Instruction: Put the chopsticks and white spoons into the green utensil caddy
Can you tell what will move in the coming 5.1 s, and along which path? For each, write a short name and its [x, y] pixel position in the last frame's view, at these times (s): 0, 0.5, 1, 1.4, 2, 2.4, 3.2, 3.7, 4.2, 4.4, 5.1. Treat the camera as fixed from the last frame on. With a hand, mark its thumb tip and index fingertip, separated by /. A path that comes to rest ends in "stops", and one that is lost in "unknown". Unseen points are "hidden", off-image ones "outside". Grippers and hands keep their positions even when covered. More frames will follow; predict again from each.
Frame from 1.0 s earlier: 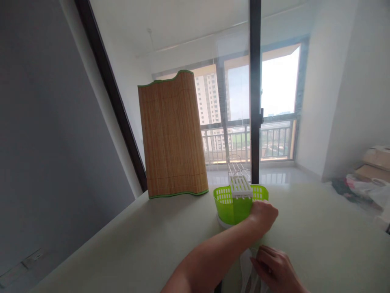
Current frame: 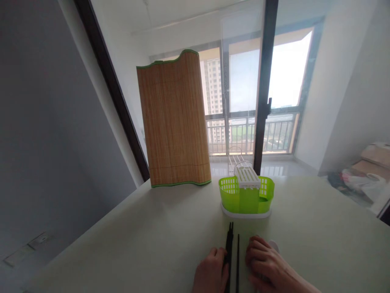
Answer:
pair of black chopsticks: [228, 249] [221, 243] [209, 214] [202, 209] [203, 200] [228, 173] [234, 176] stops
pair of black chopsticks: [230, 256] [230, 256] [230, 256] [230, 256] [230, 256] [230, 256] [230, 256] [225, 255] [212, 233] [206, 227] [206, 203]
left hand: [223, 266]/[228, 258] [210, 254]/[215, 253] [209, 213]/[212, 210] [204, 209]/[206, 206] [206, 197]/[206, 196] [229, 173]/[229, 172] [226, 185]/[227, 181] [223, 249]/[223, 240] [208, 236]/[214, 235] [209, 219]/[213, 215] [203, 200]/[204, 198]
right hand: [249, 276]/[257, 282] [250, 272]/[258, 279] [250, 257]/[254, 267] [252, 256]/[255, 267] [256, 251]/[258, 261] [260, 245]/[259, 253] [259, 245]/[260, 253] [258, 249]/[258, 256] stops

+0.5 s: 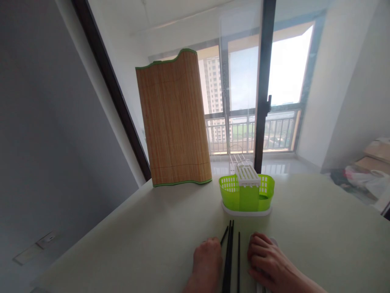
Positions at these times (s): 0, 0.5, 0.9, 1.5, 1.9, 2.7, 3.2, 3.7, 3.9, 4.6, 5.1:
pair of black chopsticks: [222, 241] [209, 213] [202, 208] [203, 199] [228, 172] [233, 175] stops
pair of black chopsticks: [228, 259] [228, 259] [228, 259] [228, 259] [228, 259] [228, 259] [226, 253] [212, 231] [206, 225] [205, 201] [222, 170]
left hand: [210, 251]/[216, 251] [209, 211]/[212, 209] [204, 207]/[206, 205] [206, 196]/[206, 194] [228, 171]/[229, 171] [226, 184]/[227, 179] [223, 247]/[224, 238] [209, 234]/[214, 233] [209, 217]/[213, 213] [202, 198]/[204, 196] [221, 163]/[222, 161]
right hand: [250, 269]/[257, 276] [249, 255]/[254, 264] [251, 253]/[255, 264] [256, 248]/[258, 258] [259, 243]/[258, 251] [259, 243]/[260, 250] [258, 246]/[258, 253] [258, 247]/[258, 254] [258, 248]/[258, 254] [258, 248]/[258, 254] [259, 245]/[259, 251]

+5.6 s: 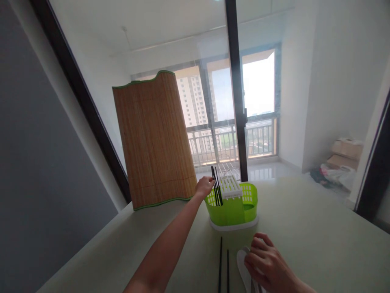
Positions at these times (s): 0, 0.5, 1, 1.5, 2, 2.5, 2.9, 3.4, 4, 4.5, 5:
pair of black chopsticks: [224, 268] [224, 268] [212, 260] [224, 246] [236, 264] [245, 259] [227, 250] [221, 253] [211, 177] [217, 186] [217, 187]
left hand: [216, 180]/[215, 181] [227, 274]/[221, 252] [202, 272]/[211, 273] [222, 251]/[225, 254] [244, 278]/[245, 270] [244, 287]/[247, 276] [231, 264]/[234, 261] [230, 266]/[235, 264] [222, 250]/[223, 239] [230, 263]/[233, 251] [231, 265]/[236, 260]
right hand: [249, 259]/[252, 271] [237, 286]/outside outside outside/[230, 266] [234, 283]/[234, 285] [240, 284]/[232, 287] [234, 251]/[230, 235] [216, 238]/[221, 244] [210, 162]/[215, 168] [212, 174]/[216, 173] [242, 247]/[241, 245]

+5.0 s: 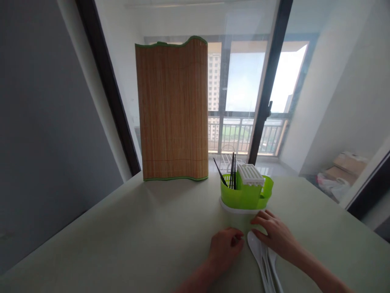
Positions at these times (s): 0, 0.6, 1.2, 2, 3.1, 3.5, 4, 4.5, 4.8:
white plastic spoon: [264, 255] [267, 244] [239, 160] [228, 176] [225, 179] stops
white plastic spoon: [257, 255] [257, 255] [257, 255] [257, 255] [257, 255] [261, 244] [241, 160] [229, 173] [228, 175]
left hand: [241, 241]/[245, 238] [240, 241]/[245, 242] [240, 244]/[245, 243] [242, 247]/[246, 245] [241, 245]/[247, 246] [241, 245]/[246, 246] [241, 247]/[245, 247] stops
right hand: [254, 228]/[251, 227] [253, 219]/[254, 225] [247, 145]/[246, 148] [227, 171]/[231, 170] [258, 230]/[256, 232] [258, 223]/[257, 227] [249, 148]/[247, 151] [229, 166]/[230, 171] [226, 170]/[230, 171]

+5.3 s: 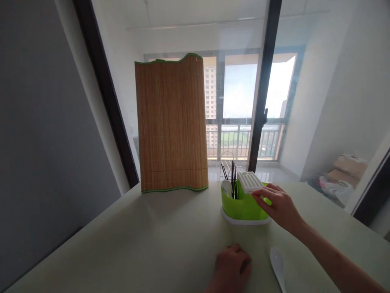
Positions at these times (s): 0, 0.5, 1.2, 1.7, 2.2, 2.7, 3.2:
white plastic spoon: [278, 268] [278, 268] [275, 249] [235, 173] [230, 185] stops
right hand: [254, 195]/[252, 197] [272, 242]/[267, 242] [279, 223]/[280, 230] [245, 159]/[245, 162] [231, 174]/[231, 177] [272, 194]/[270, 192] [258, 210]/[261, 213]

